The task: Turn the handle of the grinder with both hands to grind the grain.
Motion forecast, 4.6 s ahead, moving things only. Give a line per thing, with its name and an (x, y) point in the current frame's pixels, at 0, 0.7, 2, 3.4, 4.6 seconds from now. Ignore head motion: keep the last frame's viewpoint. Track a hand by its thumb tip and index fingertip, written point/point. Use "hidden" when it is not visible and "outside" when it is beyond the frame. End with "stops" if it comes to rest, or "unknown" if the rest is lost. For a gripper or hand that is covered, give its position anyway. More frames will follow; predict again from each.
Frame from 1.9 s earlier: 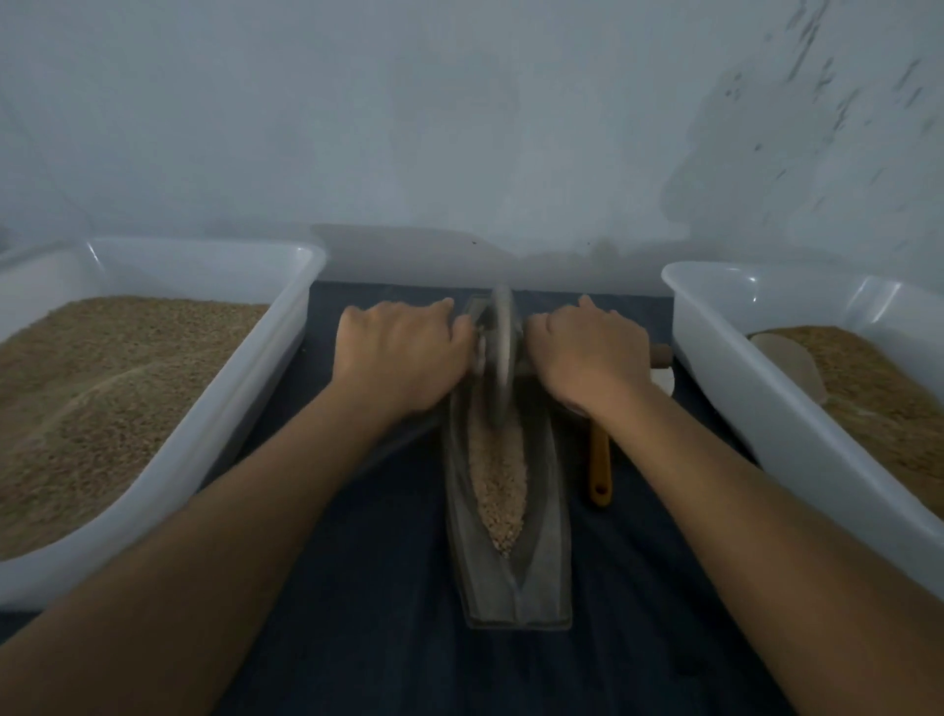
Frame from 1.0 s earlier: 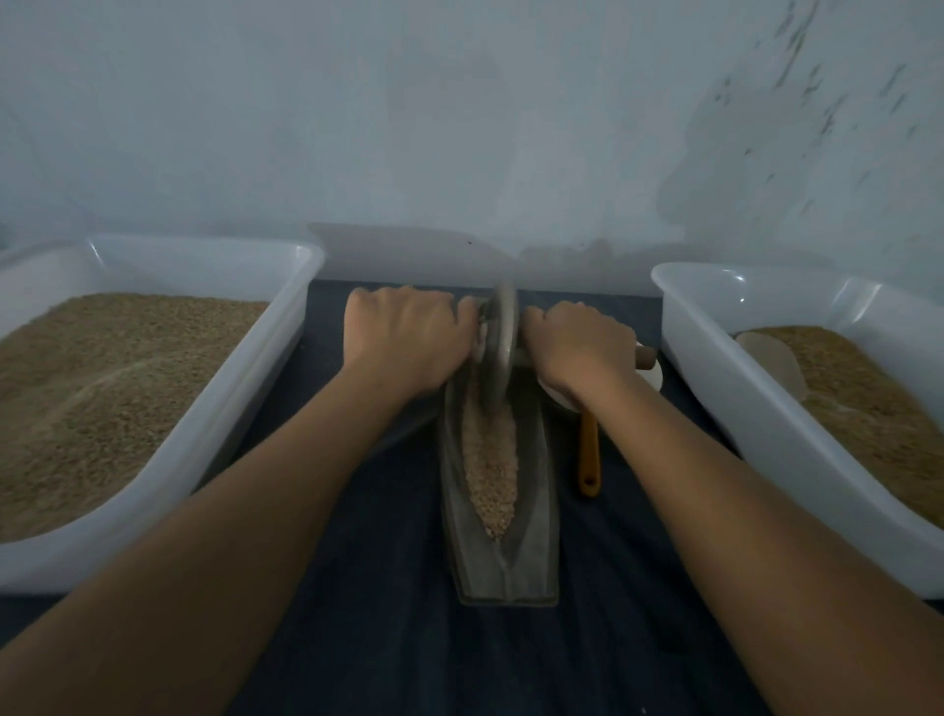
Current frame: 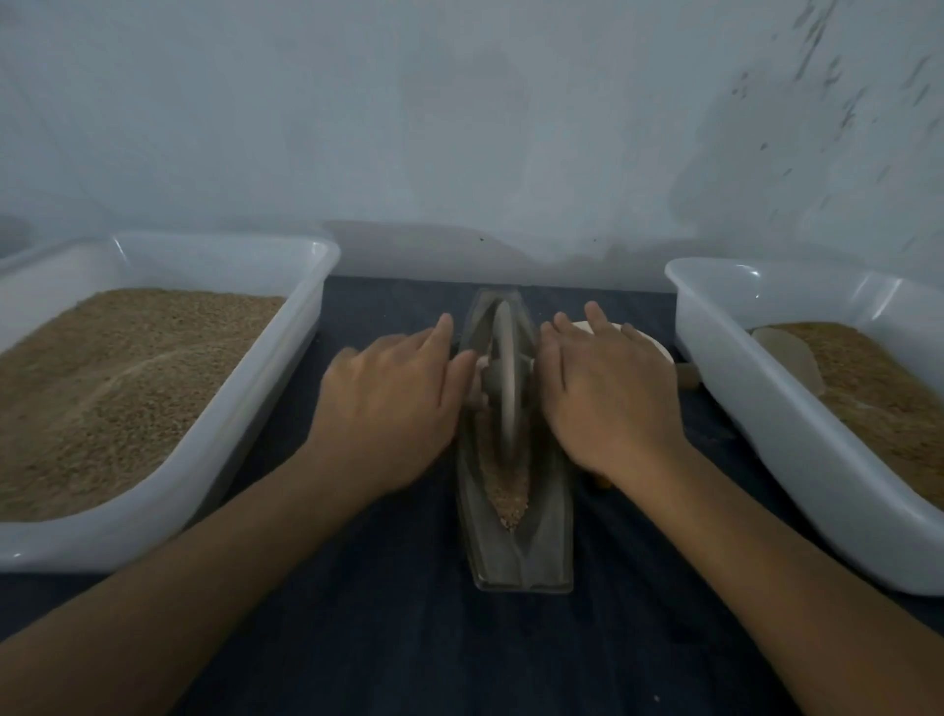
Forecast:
metal grinding wheel with wooden handle: (507, 375) (506, 345) (500, 388) (505, 397) (505, 323)
left hand: (460, 347)/(442, 321) (462, 326)/(436, 356) (452, 372)/(433, 345) (458, 392)/(435, 345) (473, 295)/(445, 323)
right hand: (552, 336)/(548, 342) (543, 316)/(562, 375) (551, 352)/(566, 390) (558, 365)/(559, 372) (542, 288)/(556, 335)

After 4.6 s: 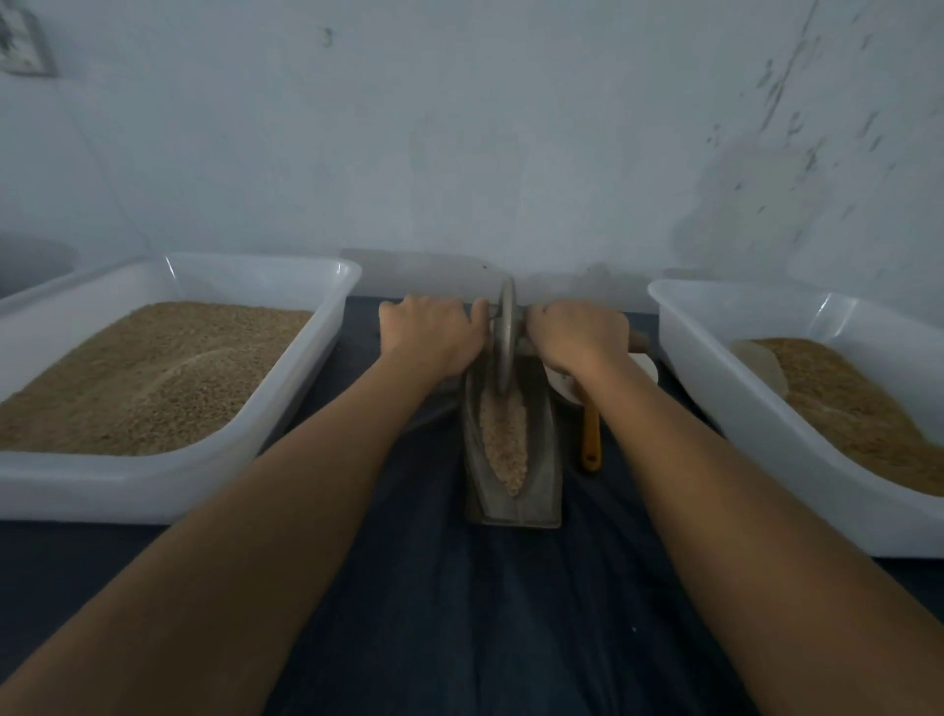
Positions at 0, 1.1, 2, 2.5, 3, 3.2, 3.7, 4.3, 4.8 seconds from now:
metal grinding wheel with wooden handle: (506, 331) (526, 383) (512, 390) (514, 329) (509, 365) (509, 328) (511, 385) (512, 369) (508, 325)
left hand: (478, 305)/(453, 332) (471, 367)/(451, 349) (457, 381)/(447, 337) (490, 302)/(463, 330) (478, 340)/(456, 313) (477, 295)/(460, 316) (478, 370)/(455, 326) (469, 353)/(457, 321) (468, 299)/(456, 309)
right hand: (538, 301)/(551, 342) (572, 360)/(572, 392) (565, 364)/(567, 371) (551, 310)/(558, 351) (542, 329)/(545, 365) (544, 312)/(548, 337) (547, 353)/(552, 363) (550, 343)/(556, 374) (545, 299)/(557, 339)

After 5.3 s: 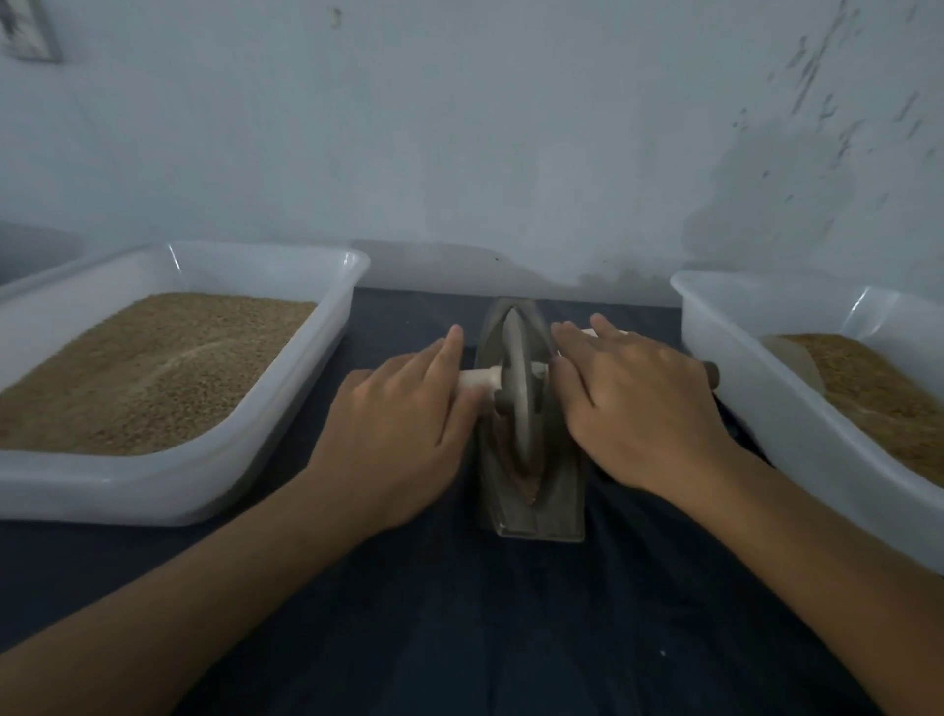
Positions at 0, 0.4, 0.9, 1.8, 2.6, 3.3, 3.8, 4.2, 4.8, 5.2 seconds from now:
metal grinding wheel with wooden handle: (519, 385) (526, 325) (527, 368) (525, 343) (519, 340) (523, 346) (521, 368) (519, 338) (527, 368) (524, 347)
left hand: (471, 374)/(453, 330) (490, 293)/(470, 320) (493, 351)/(469, 311) (493, 308)/(472, 287) (486, 317)/(464, 330) (493, 322)/(450, 344) (482, 360)/(456, 370) (478, 313)/(454, 322) (480, 347)/(449, 365) (480, 318)/(450, 349)
right hand: (564, 350)/(562, 341) (556, 299)/(567, 344) (561, 328)/(566, 373) (562, 306)/(571, 348) (559, 299)/(570, 344) (559, 307)/(575, 347) (573, 342)/(584, 376) (556, 298)/(573, 341) (568, 330)/(582, 372) (567, 322)/(578, 357)

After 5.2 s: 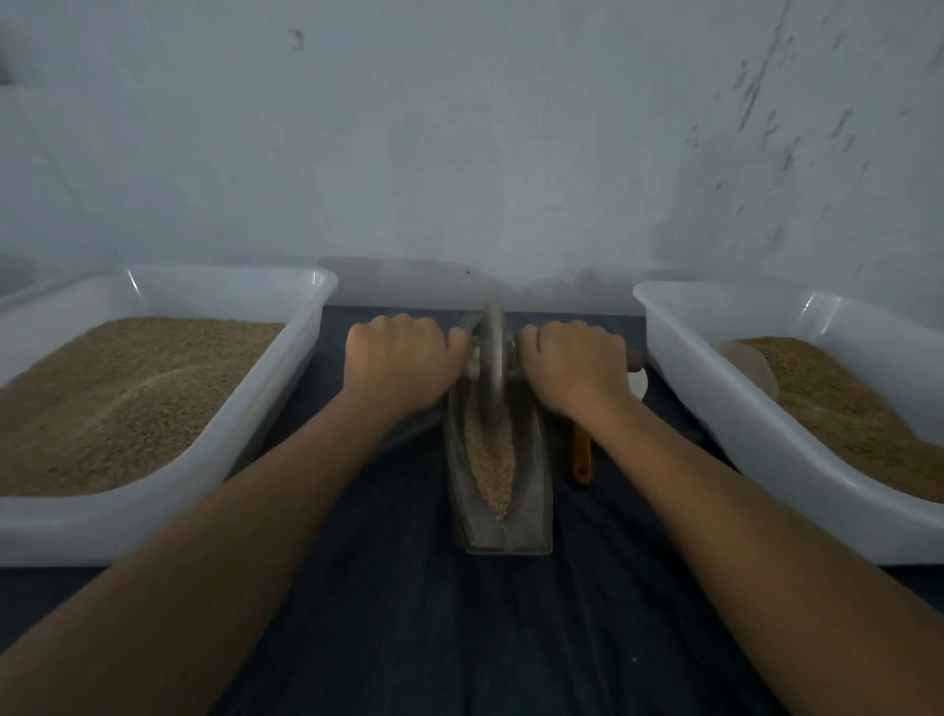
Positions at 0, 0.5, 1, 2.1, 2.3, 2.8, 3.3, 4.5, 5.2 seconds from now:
metal grinding wheel with wooden handle: (493, 362) (489, 359) (485, 372) (492, 388) (489, 377) (487, 368) (493, 373) (486, 351) (492, 367)
left hand: (449, 335)/(420, 366) (445, 339)/(423, 349) (442, 364)/(422, 373) (443, 365)/(420, 402) (440, 368)/(419, 376) (435, 363)/(427, 364) (440, 359)/(425, 364) (445, 342)/(422, 341) (435, 340)/(421, 350)
right hand: (534, 336)/(546, 369) (523, 318)/(544, 360) (527, 339)/(549, 382) (539, 353)/(555, 397) (523, 332)/(547, 380) (522, 325)/(545, 369) (529, 331)/(551, 375) (512, 310)/(539, 352) (525, 320)/(545, 363)

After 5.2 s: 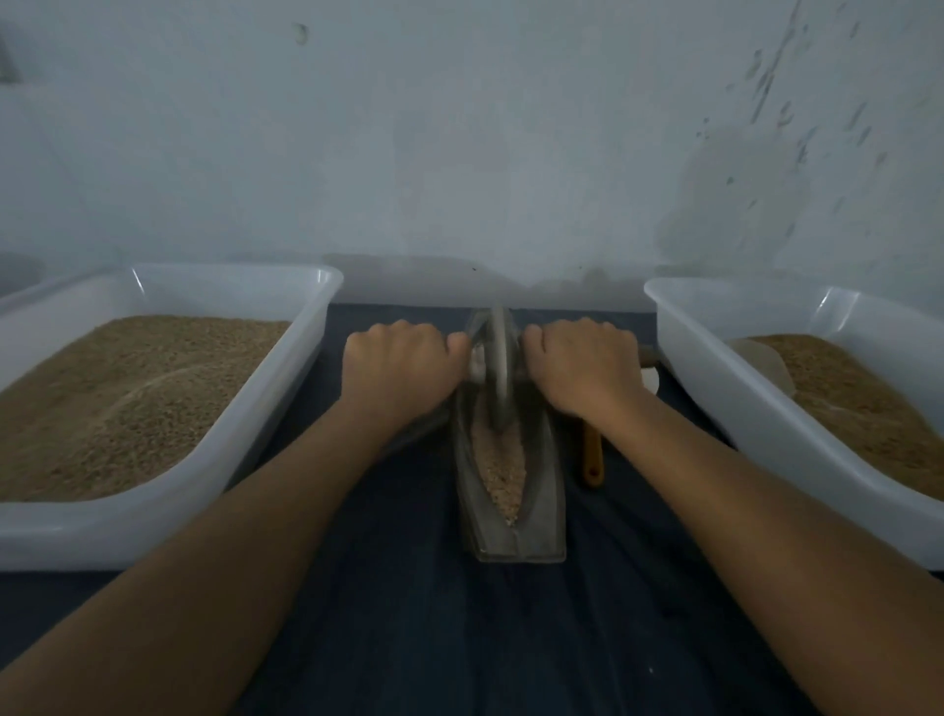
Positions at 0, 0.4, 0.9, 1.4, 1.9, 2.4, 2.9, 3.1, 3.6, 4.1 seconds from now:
metal grinding wheel with wooden handle: (500, 366) (500, 385) (497, 347) (510, 394) (492, 358) (503, 383) (506, 398) (499, 394) (494, 371) (499, 359)
left hand: (442, 338)/(428, 350) (450, 364)/(420, 398) (454, 317)/(440, 337) (449, 372)/(433, 320) (451, 333)/(438, 324) (452, 357)/(435, 349) (449, 377)/(440, 334) (450, 373)/(444, 335) (445, 350)/(442, 345) (453, 331)/(438, 356)
right hand: (533, 318)/(554, 362) (546, 347)/(561, 390) (528, 306)/(549, 352) (555, 365)/(571, 405) (529, 316)/(549, 365) (539, 345)/(554, 388) (551, 364)/(555, 387) (540, 356)/(547, 367) (538, 336)/(550, 377) (533, 322)/(550, 368)

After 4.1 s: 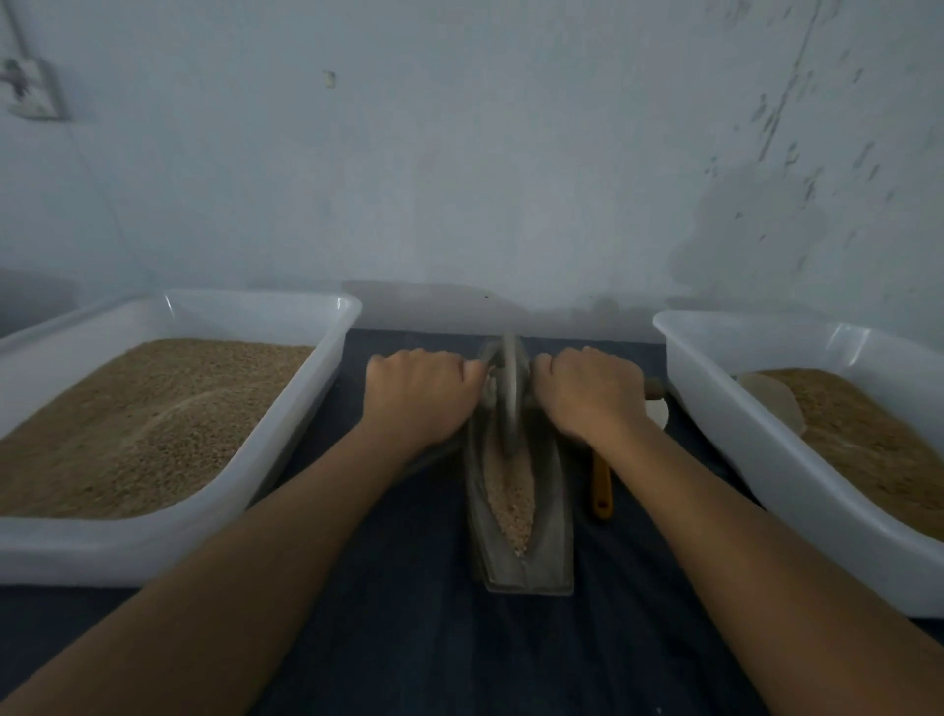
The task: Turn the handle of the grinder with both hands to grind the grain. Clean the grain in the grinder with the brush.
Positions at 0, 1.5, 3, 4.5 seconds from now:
metal grinding wheel with wooden handle: (510, 388) (516, 425) (513, 420) (480, 354)
small orange-handled brush: (602, 483) hidden hidden (589, 457)
left hand: (466, 360)/(451, 383) (465, 405)/(462, 360) (461, 395)/(465, 353) (435, 343)/(441, 414)
right hand: (544, 352)/(560, 397) (565, 398)/(567, 395) (557, 385)/(558, 401) (607, 487)/(580, 475)

